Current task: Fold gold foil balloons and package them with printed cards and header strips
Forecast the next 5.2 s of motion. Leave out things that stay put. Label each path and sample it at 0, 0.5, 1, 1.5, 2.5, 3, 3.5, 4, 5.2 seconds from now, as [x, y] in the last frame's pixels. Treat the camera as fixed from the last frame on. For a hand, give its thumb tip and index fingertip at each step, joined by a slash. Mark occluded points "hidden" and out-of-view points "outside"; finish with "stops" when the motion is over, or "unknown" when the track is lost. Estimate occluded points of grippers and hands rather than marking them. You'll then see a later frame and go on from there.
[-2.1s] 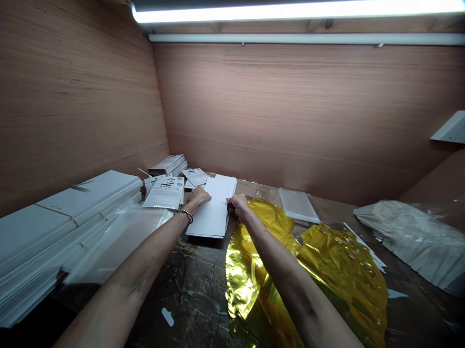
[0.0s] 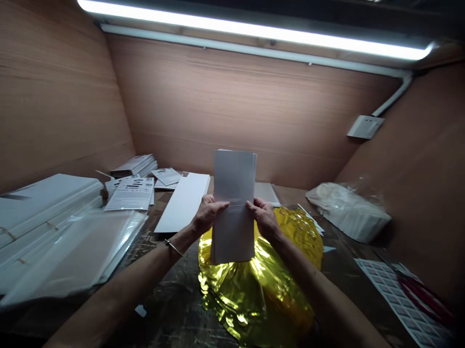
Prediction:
bunch of long white printed cards: [234, 206] [265, 225] [272, 231] [271, 210] [279, 219] [267, 236] [265, 239] [245, 279] [252, 276]
left hand: [231, 203]/[234, 198] [264, 233]/[265, 227] [272, 236]/[276, 228] [257, 222]/[261, 224] [277, 220]/[277, 220] [264, 234]/[265, 228] [260, 230]/[260, 224] [255, 229]/[255, 230] [256, 251]/[251, 236]
right hand: [247, 203]/[245, 202] [284, 221]/[280, 218] [282, 228]/[279, 221] [333, 207]/[352, 187] [314, 206]/[309, 203] [280, 232]/[278, 226] [277, 237]/[275, 235] [277, 254]/[266, 240] [273, 259]/[265, 252]

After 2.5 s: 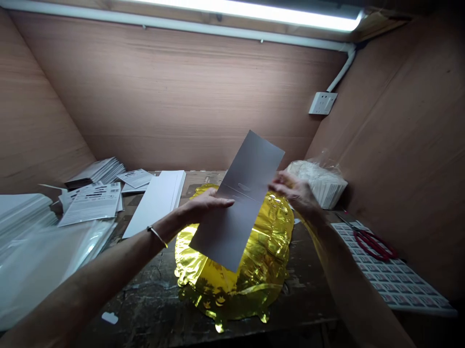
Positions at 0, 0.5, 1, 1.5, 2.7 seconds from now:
bunch of long white printed cards: [238, 202] [232, 220] [230, 223] [211, 264] [212, 261]
left hand: [234, 204]/[239, 203] [226, 219]/[230, 213] [224, 216]/[226, 210] [219, 216]/[221, 217] [214, 236]/[212, 223]
right hand: [269, 184]/[269, 183] [244, 214]/[243, 209] [242, 219]/[240, 217] [242, 235]/[228, 224] [231, 241]/[226, 236]

